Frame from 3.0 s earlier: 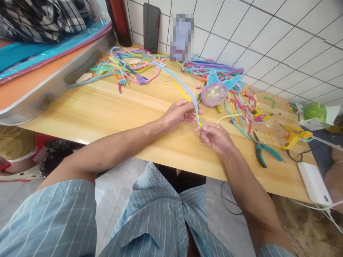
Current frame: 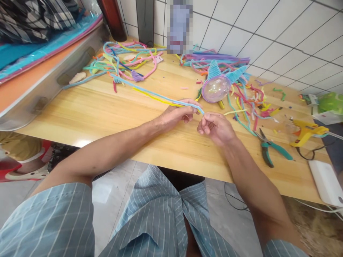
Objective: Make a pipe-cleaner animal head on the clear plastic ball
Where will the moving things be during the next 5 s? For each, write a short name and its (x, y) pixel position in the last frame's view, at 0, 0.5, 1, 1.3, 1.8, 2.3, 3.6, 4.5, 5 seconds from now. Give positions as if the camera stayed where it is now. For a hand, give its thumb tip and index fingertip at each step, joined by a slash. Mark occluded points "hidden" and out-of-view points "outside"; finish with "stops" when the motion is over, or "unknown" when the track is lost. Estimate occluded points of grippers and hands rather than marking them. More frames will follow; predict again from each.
blue and yellow pipe cleaner pair: (166, 101) (173, 90) (177, 92) (175, 92) (174, 86) (178, 88) (174, 91) (170, 90) (163, 98)
left hand: (198, 111)/(197, 110) (203, 104)/(195, 112) (203, 101)/(195, 108) (202, 99)/(195, 104) (196, 86)/(188, 94) (199, 90)/(190, 99) (204, 110)/(196, 111) (206, 111)/(198, 111) (206, 114)/(199, 113)
right hand: (201, 115)/(204, 124) (201, 115)/(204, 124) (199, 117)/(201, 125) (200, 116)/(202, 125) (201, 116)/(204, 126) (202, 115)/(206, 125) (201, 112)/(203, 123) (201, 114)/(205, 121) (199, 111)/(200, 118)

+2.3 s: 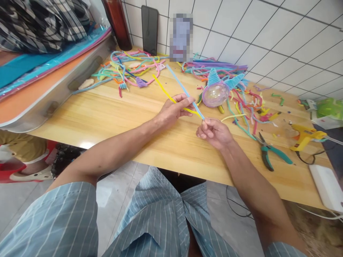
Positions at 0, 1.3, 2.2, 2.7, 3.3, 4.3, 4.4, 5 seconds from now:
blue and yellow pipe cleaner pair: (180, 95) (176, 97) (172, 96) (165, 103) (165, 101) (167, 96) (169, 93) (178, 92)
left hand: (200, 96)/(192, 104) (204, 115)/(197, 115) (206, 116)/(199, 116) (206, 118)/(200, 118) (206, 116)/(200, 115) (206, 118)/(198, 116) (206, 116)/(197, 116) (196, 94)/(188, 103)
right hand: (202, 119)/(206, 129) (201, 117)/(203, 127) (202, 118)/(206, 125) (200, 115)/(201, 122) (201, 112)/(201, 119) (199, 116)/(202, 120) (200, 117)/(203, 120) (199, 120)/(201, 123)

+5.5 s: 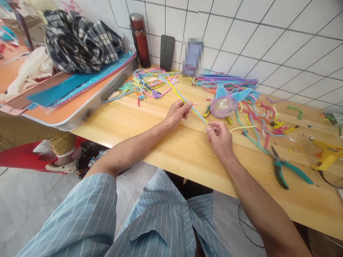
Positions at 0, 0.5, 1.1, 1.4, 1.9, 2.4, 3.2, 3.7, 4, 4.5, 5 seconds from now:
blue and yellow pipe cleaner pair: (184, 100) (173, 84) (173, 84) (173, 84) (173, 84) (173, 84) (173, 84) (173, 84) (173, 84) (173, 84) (169, 53)
pink pipe cleaner: (167, 91) (167, 91) (167, 91) (167, 91) (167, 91) (167, 91) (167, 91) (167, 91) (167, 91) (170, 88) (165, 56)
left hand: (194, 100)/(188, 107) (180, 75)/(174, 84) (194, 114)/(192, 120) (195, 116)/(194, 121) (195, 120)/(195, 123) (198, 120)/(197, 122) (196, 121)/(196, 124) (196, 120)/(195, 123) (191, 115)/(191, 117) (167, 92)/(167, 90) (162, 61)/(161, 62)
right hand: (206, 128)/(208, 126) (209, 129)/(207, 127) (211, 134)/(204, 133) (210, 134)/(203, 132) (202, 135)/(196, 134) (211, 129)/(205, 129) (210, 133)/(204, 133) (215, 131)/(208, 130) (214, 131)/(208, 130) (212, 131)/(206, 132) (211, 132)/(205, 132)

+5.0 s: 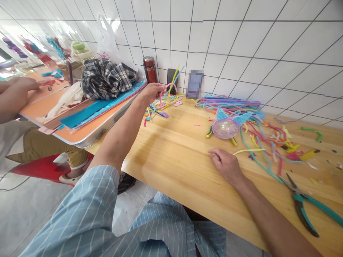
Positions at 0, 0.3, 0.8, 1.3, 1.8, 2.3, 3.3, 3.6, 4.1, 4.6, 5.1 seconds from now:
blue and yellow pipe cleaner pair: (173, 83) (172, 88) (176, 102) stops
pink pipe cleaner: (169, 85) (170, 82) (239, 132) (235, 147) (232, 150) (227, 150) (228, 140) (231, 139) (222, 138) (232, 132) (226, 145)
left hand: (167, 89)/(166, 90) (171, 87)/(171, 87) (228, 158)/(223, 156) (217, 139)/(210, 142) (214, 154)/(211, 155) (213, 153)/(209, 153) (212, 145)/(206, 147) (210, 146)/(205, 147) (208, 145)/(204, 144) (216, 166)/(211, 164) (214, 157)/(210, 156)
right hand: (213, 153)/(208, 154) (215, 153)/(209, 153) (233, 142)/(234, 138) (234, 146)/(232, 149) (229, 149)/(230, 149) (226, 150)/(225, 149) (229, 148)/(226, 145) (235, 147)/(230, 144) (229, 150)/(224, 155) (227, 153)/(242, 135) (229, 151)/(226, 146)

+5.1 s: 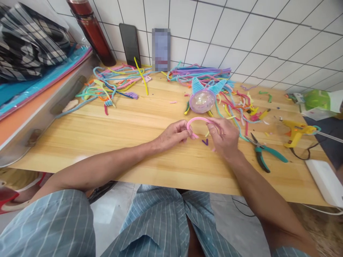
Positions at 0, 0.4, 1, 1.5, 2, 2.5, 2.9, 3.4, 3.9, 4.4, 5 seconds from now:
pink pipe cleaner: (205, 119) (200, 123) (197, 127) (196, 128) (194, 130) (195, 130) (194, 131) (194, 131) (198, 130) stops
left hand: (195, 134)/(190, 133) (194, 129)/(188, 129) (196, 132)/(191, 129) (193, 139)/(194, 121) (193, 138)/(193, 124) (191, 133)/(191, 123) (190, 133)/(190, 124) (190, 133)/(191, 125) (192, 137)/(191, 119) (191, 134)/(192, 123) (191, 127)/(190, 123)
right hand: (208, 124)/(204, 120) (202, 127)/(199, 127) (197, 130)/(196, 134) (196, 132)/(199, 138) (193, 133)/(195, 139) (194, 131)/(191, 130) (192, 134)/(190, 131) (192, 133)/(192, 134) (195, 131)/(199, 135) stops

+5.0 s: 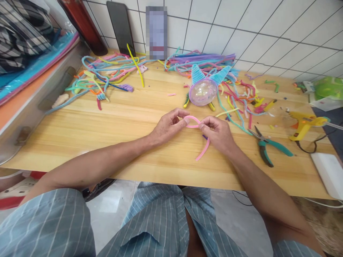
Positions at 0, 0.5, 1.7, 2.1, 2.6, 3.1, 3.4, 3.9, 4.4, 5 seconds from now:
pink pipe cleaner: (199, 124) (201, 122) (195, 131) (192, 125) (193, 126) (194, 132) (196, 131) (194, 130) (194, 127) (190, 120)
left hand: (190, 120)/(190, 117) (194, 122)/(192, 124) (196, 132)/(194, 132) (197, 126)/(191, 128) (196, 125)/(189, 129) (199, 132)/(191, 135) (199, 131)/(191, 134) (198, 133)/(192, 136) (199, 133)/(194, 131) (198, 124)/(190, 125)
right hand: (198, 126)/(201, 129) (198, 122)/(201, 127) (192, 132)/(198, 136) (192, 131)/(196, 133) (192, 130)/(197, 133) (198, 127)/(197, 127) (200, 125)/(202, 122) (195, 127)/(190, 131) (193, 129)/(190, 114) (193, 129)/(195, 119)

